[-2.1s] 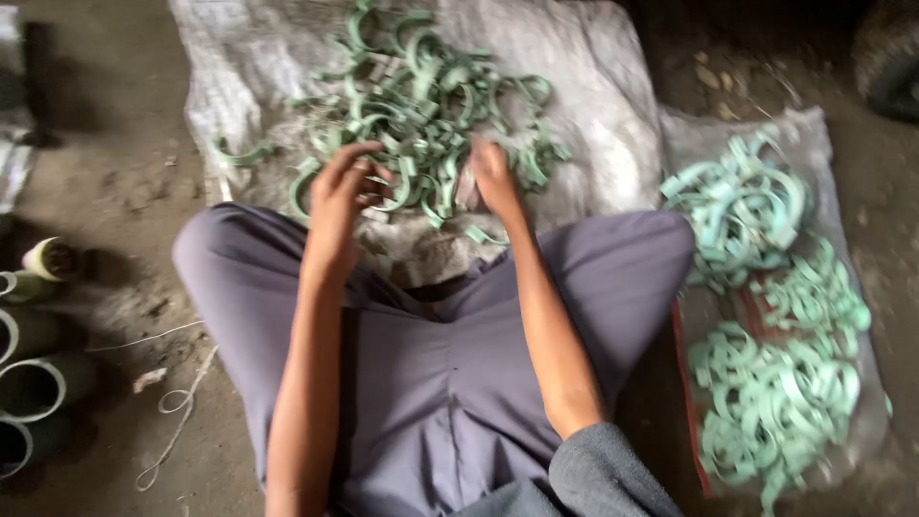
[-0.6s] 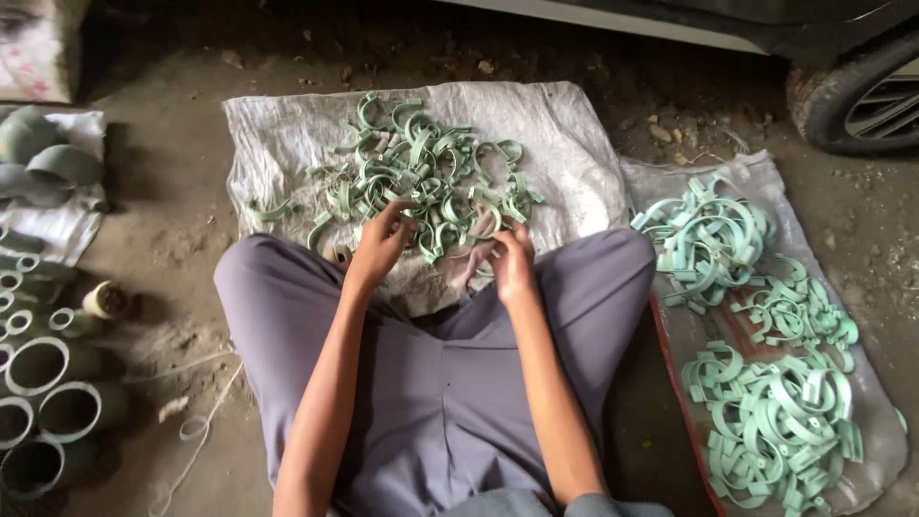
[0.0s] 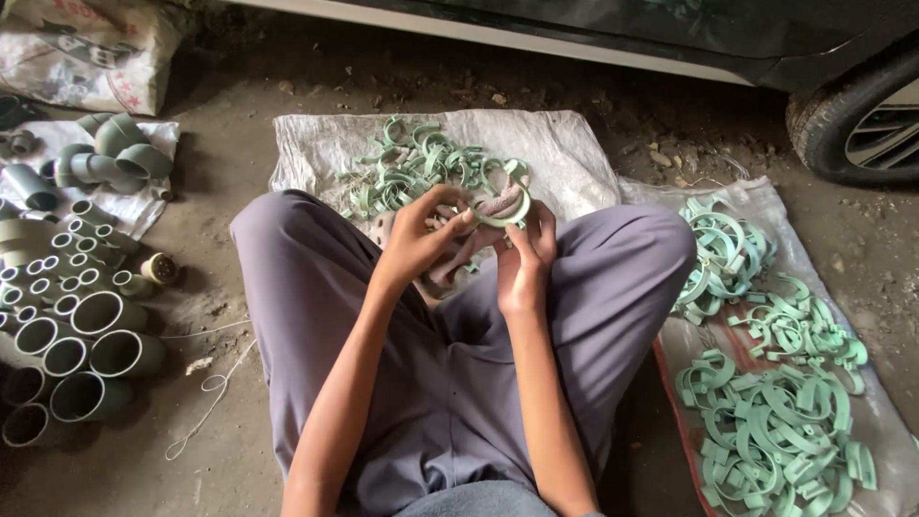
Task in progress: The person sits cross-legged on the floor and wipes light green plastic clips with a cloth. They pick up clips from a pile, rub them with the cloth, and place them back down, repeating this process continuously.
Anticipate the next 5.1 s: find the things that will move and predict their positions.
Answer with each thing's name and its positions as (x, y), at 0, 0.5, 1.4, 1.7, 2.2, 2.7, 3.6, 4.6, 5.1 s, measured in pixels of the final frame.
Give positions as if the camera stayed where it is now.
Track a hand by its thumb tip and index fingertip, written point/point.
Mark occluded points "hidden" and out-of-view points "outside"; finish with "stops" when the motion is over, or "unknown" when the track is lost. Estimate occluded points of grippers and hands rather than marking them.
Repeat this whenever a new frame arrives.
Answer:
pinkish-brown cloth: (471, 241) (466, 225) (429, 208) (460, 222) (454, 160) (474, 191) (469, 191) (466, 194) (461, 191)
light green curved plastic clip: (504, 215) (496, 203) (435, 185) (417, 166) (435, 160) (466, 197) (453, 191) stops
left hand: (476, 217)/(469, 197) (463, 186)/(472, 178) (419, 182)/(418, 172) (426, 172)/(423, 154) (431, 178)/(427, 150) (457, 182)/(463, 169) (448, 186)/(453, 175) stops
right hand: (504, 219)/(527, 199) (495, 213)/(522, 198) (435, 208)/(458, 185) (467, 223)/(475, 205) (449, 158)/(453, 156) (466, 202)/(474, 188) (466, 190)/(473, 206) (461, 189)/(468, 198) (457, 189)/(466, 193)

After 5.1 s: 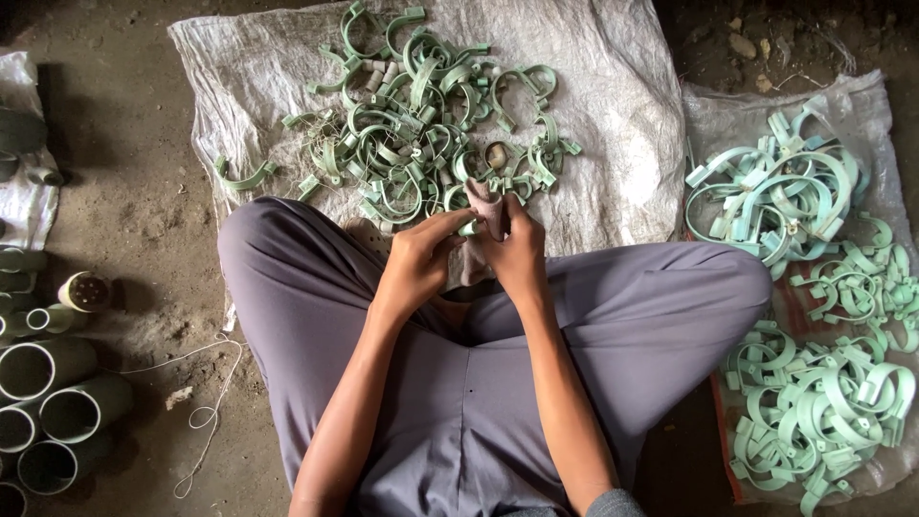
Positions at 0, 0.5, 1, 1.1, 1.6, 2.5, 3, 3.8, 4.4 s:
pinkish-brown cloth: (485, 220) (473, 242) (500, 220) (501, 219) (491, 226) (479, 263) (468, 249) (463, 244) (463, 273)
light green curved plastic clip: (470, 227) (465, 221) (487, 192) (481, 190) (480, 185) (456, 182) (469, 191) stops
left hand: (462, 235)/(475, 214) (452, 230)/(467, 209) (470, 231)/(465, 205) (482, 225)/(480, 207) (457, 213)/(461, 200) (432, 207)/(451, 202) (451, 215)/(464, 224) (452, 223)/(448, 252) (453, 226)/(449, 250)
right hand: (478, 216)/(493, 224) (479, 222)/(485, 228) (505, 208)/(496, 222) (493, 205)/(486, 215) (476, 208)/(475, 203) (481, 221)/(478, 214) (466, 218)/(465, 216) (465, 223)/(452, 208) (471, 228)/(456, 232)

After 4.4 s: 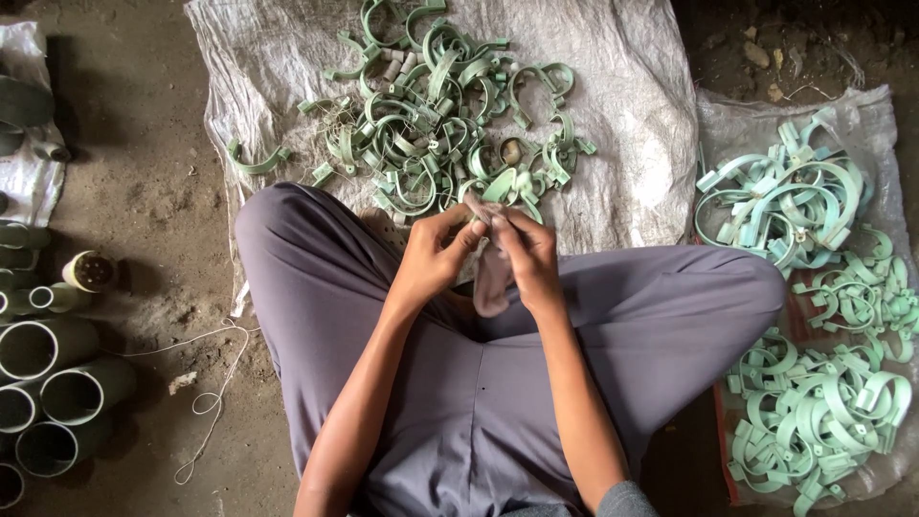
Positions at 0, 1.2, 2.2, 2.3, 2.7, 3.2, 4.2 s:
pinkish-brown cloth: (490, 266) (501, 252) (485, 251) (479, 253) (499, 233) (481, 278) (473, 273)
light green curved plastic clip: (497, 188) (493, 213) (497, 200) (496, 199) (487, 202) (486, 203) (473, 194)
left hand: (486, 217)/(479, 242) (492, 231)/(483, 249) (480, 212)/(481, 197) (478, 212)/(480, 196) (466, 208)/(469, 198) (467, 208)/(468, 199) (461, 203)/(457, 193)
right hand: (500, 221)/(485, 224) (507, 211)/(497, 192) (490, 220)/(490, 239) (485, 225)/(481, 242) (495, 217)/(484, 215) (486, 220)/(475, 218) (481, 223)/(466, 217)

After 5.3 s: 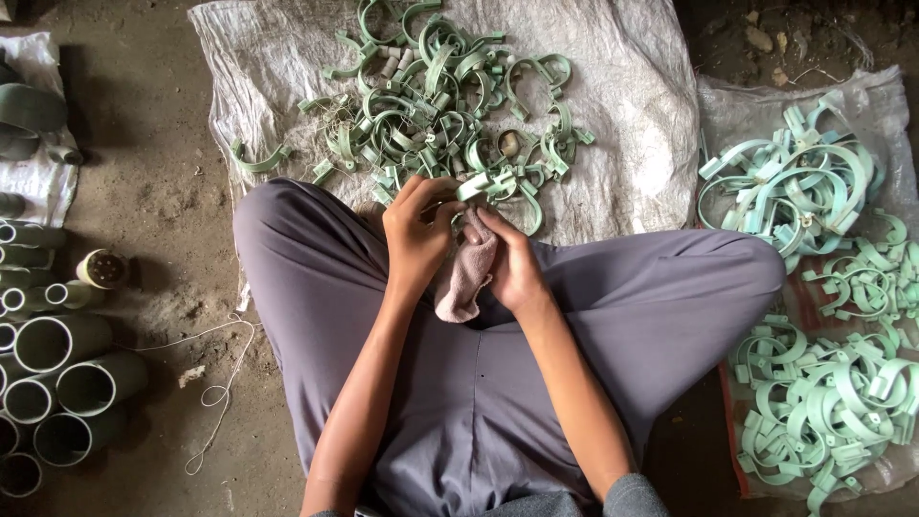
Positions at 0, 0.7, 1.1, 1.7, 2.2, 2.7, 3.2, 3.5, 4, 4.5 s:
pinkish-brown cloth: (467, 273) (464, 259) (482, 240) (532, 190) (504, 188) (536, 181) (520, 176) (529, 195) (473, 231) (466, 257)
light green curved plastic clip: (472, 187) (473, 187) (467, 185) (465, 187) (470, 205) (504, 200) (496, 198) (471, 184) (487, 190) (491, 194)
left hand: (467, 196)/(461, 187) (461, 195)/(458, 186) (453, 193)/(450, 180) (443, 183)/(440, 164) (455, 189)/(459, 175) (481, 212)/(501, 181) (470, 214)/(489, 184) (453, 196)/(453, 170) (469, 200)/(470, 179) (466, 196)/(471, 182)
right hand: (481, 207)/(468, 208) (464, 211)/(452, 202) (481, 208)/(465, 193) (546, 183)/(564, 154) (506, 203)/(511, 162) (526, 186)/(515, 182) (524, 191)/(522, 177) (554, 185)/(554, 171) (473, 205)/(466, 205) (475, 214)/(463, 220)

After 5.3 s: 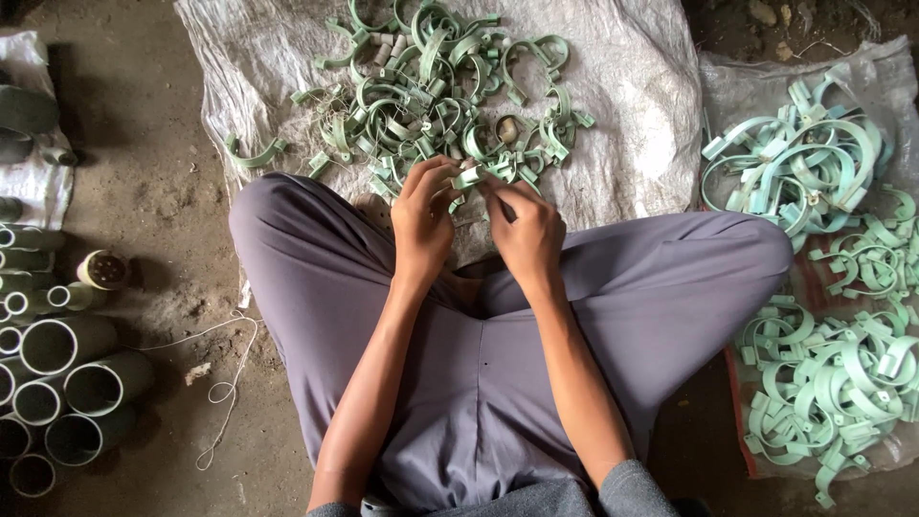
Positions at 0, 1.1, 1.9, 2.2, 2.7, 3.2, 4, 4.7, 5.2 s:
pinkish-brown cloth: (495, 205) (539, 186) (482, 242) (510, 221) (514, 218) (518, 225) (487, 222) (496, 252) (493, 254)
light green curved plastic clip: (470, 178) (503, 179) (475, 199) (491, 190) (493, 185) (495, 177) (472, 197) (467, 176) (478, 184)
left hand: (456, 184)/(462, 175) (485, 203)/(487, 179) (473, 195)/(478, 193) (483, 200)/(480, 189) (481, 198)/(482, 182) (481, 198)/(480, 161) (471, 202)/(478, 194) (437, 174)/(434, 143) (485, 209)/(479, 155)
right hand: (489, 194)/(483, 189) (560, 165)/(554, 155) (484, 201)/(481, 200) (514, 181)/(502, 175) (528, 179)/(516, 181) (538, 174)/(527, 156) (484, 196)/(475, 191) (505, 189)/(490, 198) (502, 185)/(490, 187)

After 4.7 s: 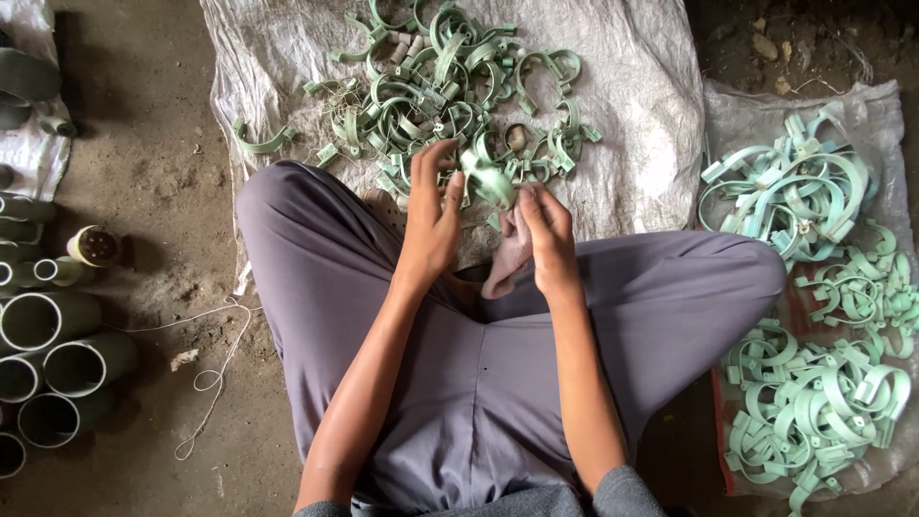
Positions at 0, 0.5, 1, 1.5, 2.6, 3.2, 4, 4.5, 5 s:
pinkish-brown cloth: (508, 254) (503, 257) (527, 229) (498, 226) (518, 223) (547, 214) (542, 214) (541, 222) (524, 198)
light green curved plastic clip: (488, 177) (499, 185) (490, 184) (494, 213) (507, 202) (494, 182) (509, 206) (510, 200) (497, 194)
left hand: (460, 172)/(456, 142) (504, 211)/(502, 157) (490, 193)/(479, 203) (500, 203)/(490, 218) (503, 217)/(499, 235) (483, 199)/(482, 232) (494, 205)/(484, 245) (511, 209)/(524, 202) (506, 195)/(517, 191)
right hand: (522, 193)/(505, 200) (517, 189)/(505, 191) (554, 188)/(538, 201) (504, 200)/(488, 191) (517, 198)/(506, 177) (568, 193)/(562, 174) (548, 192)/(543, 169) (547, 191)/(546, 172) (537, 198)/(515, 191)

